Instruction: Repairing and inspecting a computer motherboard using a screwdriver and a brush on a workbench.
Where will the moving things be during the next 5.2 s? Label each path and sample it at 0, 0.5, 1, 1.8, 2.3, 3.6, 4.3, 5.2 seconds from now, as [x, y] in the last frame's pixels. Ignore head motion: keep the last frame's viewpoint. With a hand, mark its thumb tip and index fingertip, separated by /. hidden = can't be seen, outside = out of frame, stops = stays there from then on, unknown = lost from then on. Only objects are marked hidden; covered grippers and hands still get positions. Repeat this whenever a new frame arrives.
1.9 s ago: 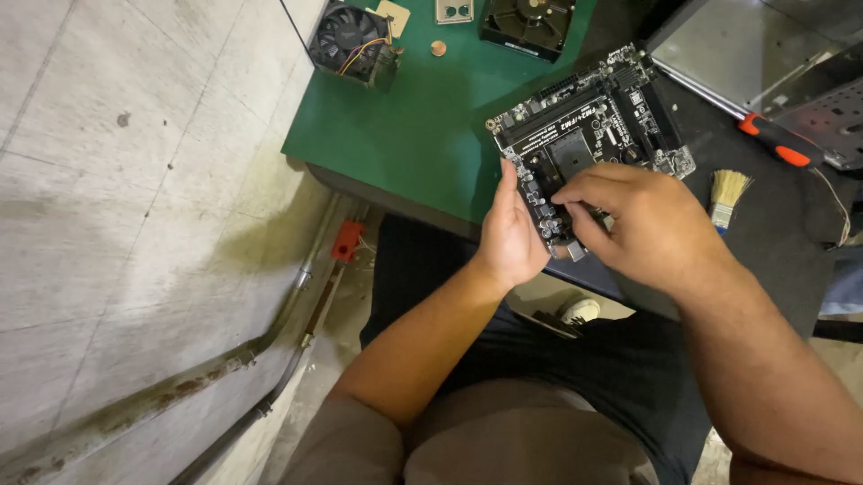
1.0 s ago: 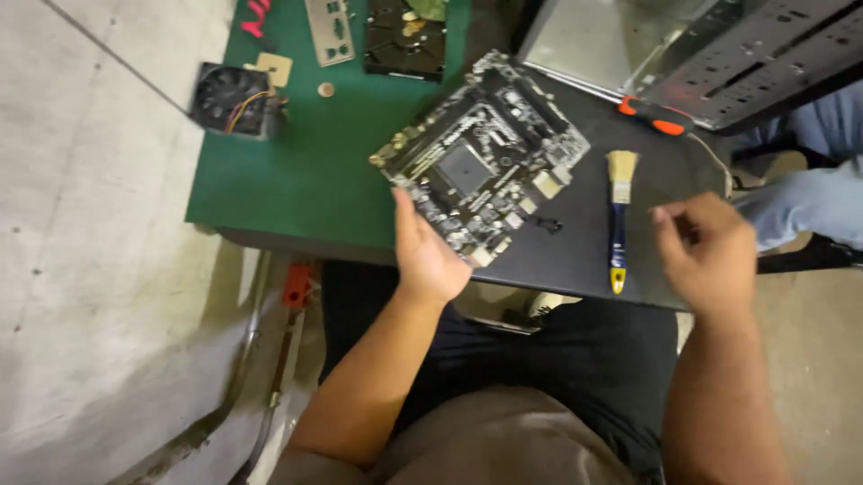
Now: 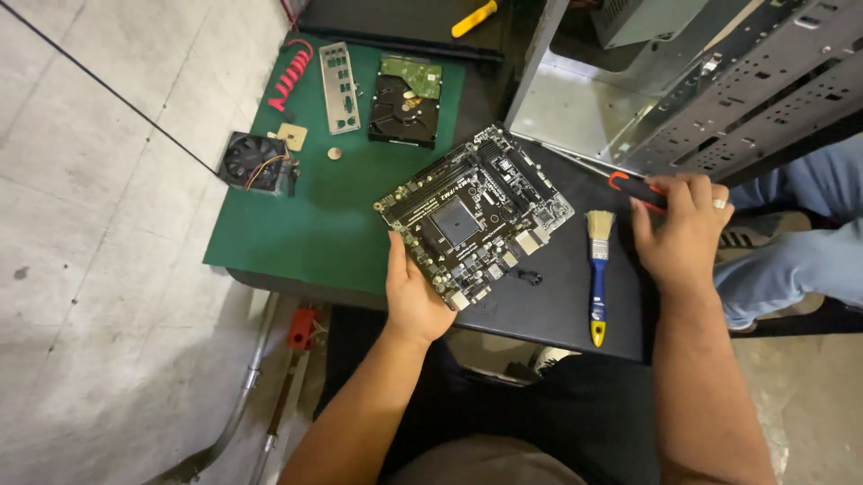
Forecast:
black computer motherboard: [473, 216] [478, 216] [486, 221] [482, 223] [486, 227] [500, 238] [512, 237] [507, 234]
black and orange screwdriver: [619, 181] [703, 192] [534, 218] [449, 218] [438, 216] [464, 236] [440, 248] [454, 252]
left hand: [398, 233]/[442, 209] [393, 229]/[426, 228] [460, 289]/[416, 236] [419, 239]/[433, 241] [388, 235]/[418, 254] [412, 245]/[427, 238] [463, 287]/[433, 235] [446, 272]/[427, 232]
right hand: [640, 203]/[654, 184] [779, 198]/[804, 182] [601, 198]/[624, 148] [497, 201]/[521, 122] [504, 207]/[487, 135] [483, 229]/[556, 183] [466, 256]/[517, 206] [467, 255]/[554, 210]

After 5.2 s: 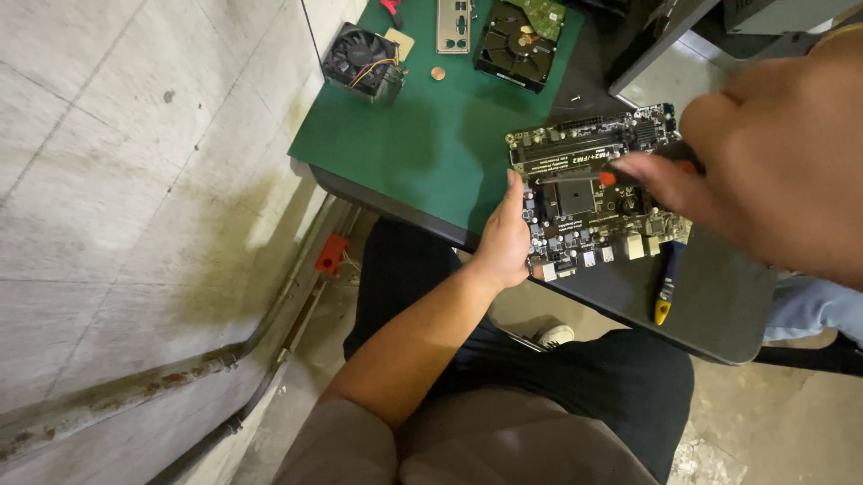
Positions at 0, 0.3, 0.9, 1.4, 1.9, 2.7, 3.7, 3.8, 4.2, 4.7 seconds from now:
black and orange screwdriver: [610, 176] [605, 163] [618, 160] [621, 160] [623, 166] [623, 160] [615, 165] [612, 165] [600, 167] [607, 174]
left hand: [522, 219]/[510, 175] [520, 207]/[517, 176] [517, 183]/[520, 180] [519, 190]/[518, 175] [518, 186]/[518, 175] [520, 230]/[510, 176] [531, 230]/[512, 179] [512, 181]/[519, 181] [505, 179]/[513, 178] [511, 185]/[511, 178]
right hand: [624, 182]/[742, 149] [653, 186]/[673, 117] [633, 171]/[736, 136] [646, 196]/[719, 124] [678, 189]/[702, 123] [656, 166]/[746, 137] [655, 177]/[699, 118] [682, 181]/[699, 120] [652, 190]/[685, 106] [657, 199]/[684, 122]

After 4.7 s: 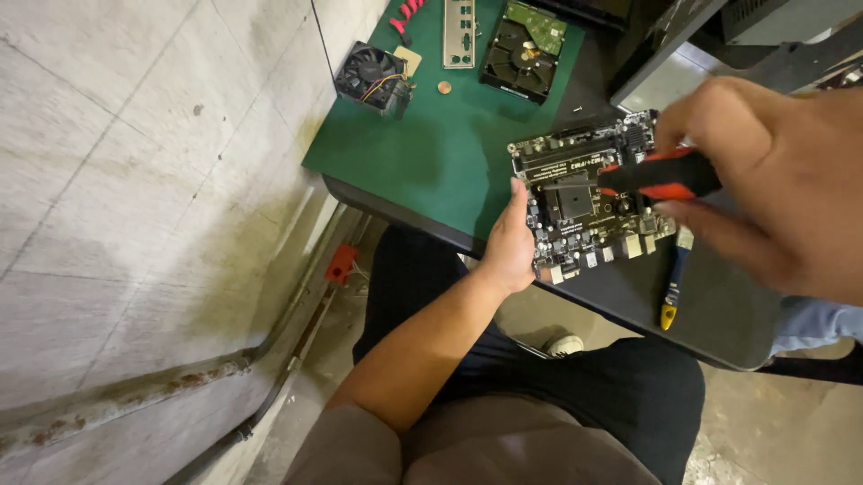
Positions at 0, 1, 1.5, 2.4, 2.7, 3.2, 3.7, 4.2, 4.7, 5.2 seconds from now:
black and orange screwdriver: [608, 179] [614, 187] [621, 173] [614, 184] [612, 174] [624, 170] [681, 185] [664, 239] [649, 235] [657, 237]
right hand: [656, 202]/[679, 129] [654, 199]/[740, 170] [655, 158]/[765, 151] [661, 210]/[700, 165] [643, 187]/[714, 165] [652, 154]/[715, 170] [735, 213]/[770, 181] [707, 259]/[719, 221] [691, 259]/[704, 221] [704, 253]/[720, 219]

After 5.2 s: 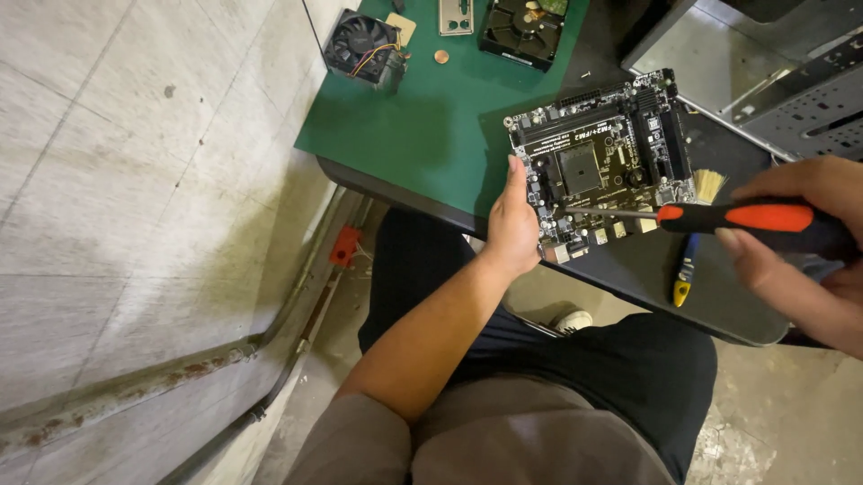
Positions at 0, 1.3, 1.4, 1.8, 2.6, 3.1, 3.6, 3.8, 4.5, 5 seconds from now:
black and orange screwdriver: [670, 216] [651, 221] [647, 226] [641, 234] [666, 241] [662, 239] [660, 237] [661, 237] [652, 249] [642, 253]
left hand: [511, 162]/[513, 169] [508, 157]/[518, 168] [507, 157]/[523, 167] [506, 154]/[531, 168] [508, 155]/[524, 168] [508, 158]/[512, 168] [513, 158]/[512, 167] [512, 158]/[512, 167] [507, 152]/[528, 167] [503, 150]/[530, 169]
right hand: [721, 232]/[739, 194] [706, 271]/[709, 205] [707, 281]/[701, 209] [708, 295]/[692, 225] [719, 305]/[734, 222] [718, 300]/[724, 221] [719, 298]/[711, 228] [717, 297]/[713, 227] [729, 308]/[671, 290] [729, 297]/[667, 294]

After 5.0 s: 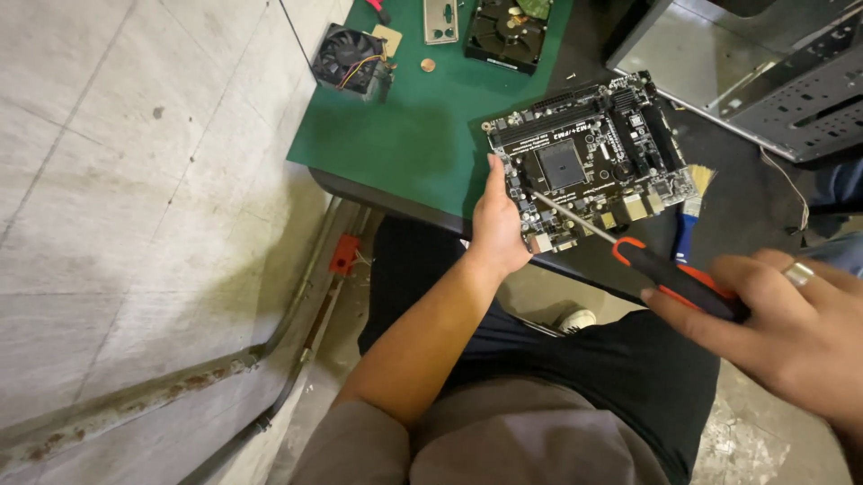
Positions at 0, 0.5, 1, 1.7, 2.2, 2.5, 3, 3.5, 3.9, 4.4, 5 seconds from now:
black and orange screwdriver: [628, 251] [643, 227] [696, 237] [673, 234] [640, 226] [641, 224] [635, 218] [635, 215] [634, 221] [634, 236] [630, 263]
left hand: [489, 155]/[518, 173] [493, 154]/[523, 173] [492, 156]/[521, 183] [497, 156]/[521, 171] [496, 163]/[522, 171] [496, 165]/[508, 169] [496, 159]/[504, 170] [494, 161]/[500, 170] [494, 160]/[501, 171] [494, 160]/[509, 169] [493, 160]/[522, 173]
right hand: [715, 291]/[654, 290] [699, 291]/[677, 263] [778, 275]/[800, 225] [737, 273]/[768, 212] [692, 260]/[720, 208] [692, 257]/[723, 199] [683, 250]/[715, 194] [678, 245]/[707, 193] [677, 259]/[703, 201] [683, 292]/[679, 251] [685, 328]/[676, 333]

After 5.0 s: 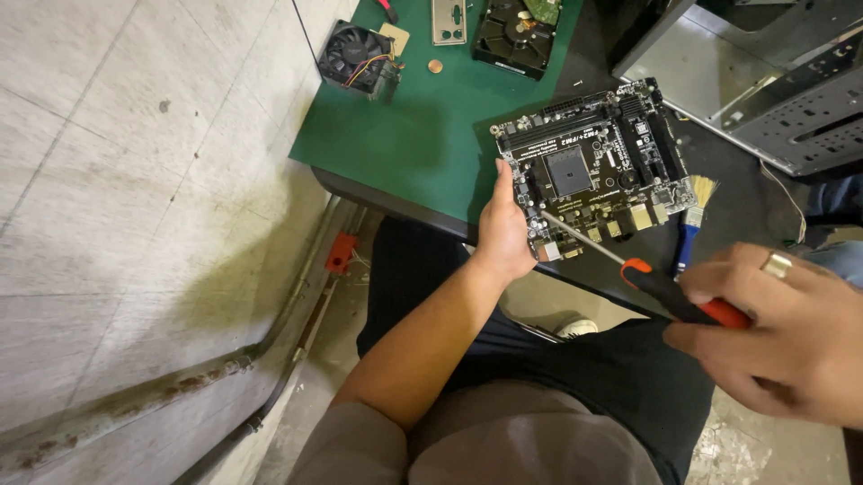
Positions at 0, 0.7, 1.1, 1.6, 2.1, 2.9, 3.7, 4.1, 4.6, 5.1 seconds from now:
black and orange screwdriver: [636, 269] [659, 266] [652, 260] [653, 255] [604, 211] [587, 192] [593, 206] [602, 199] [604, 196] [608, 185]
left hand: [499, 161]/[526, 175] [500, 162]/[520, 181] [501, 162]/[520, 196] [503, 162]/[522, 189] [505, 163]/[519, 165] [502, 163]/[521, 166] [499, 165]/[517, 170] [501, 161]/[519, 174] [503, 161]/[537, 168] [500, 162]/[526, 170]
right hand: [691, 335]/[681, 340] [728, 325]/[708, 329] [718, 310]/[696, 323] [729, 309]/[693, 292] [617, 231]/[657, 198] [625, 200]/[661, 141] [614, 229]/[687, 183] [652, 209]/[690, 160] [609, 194]/[747, 160] [633, 197]/[734, 142]

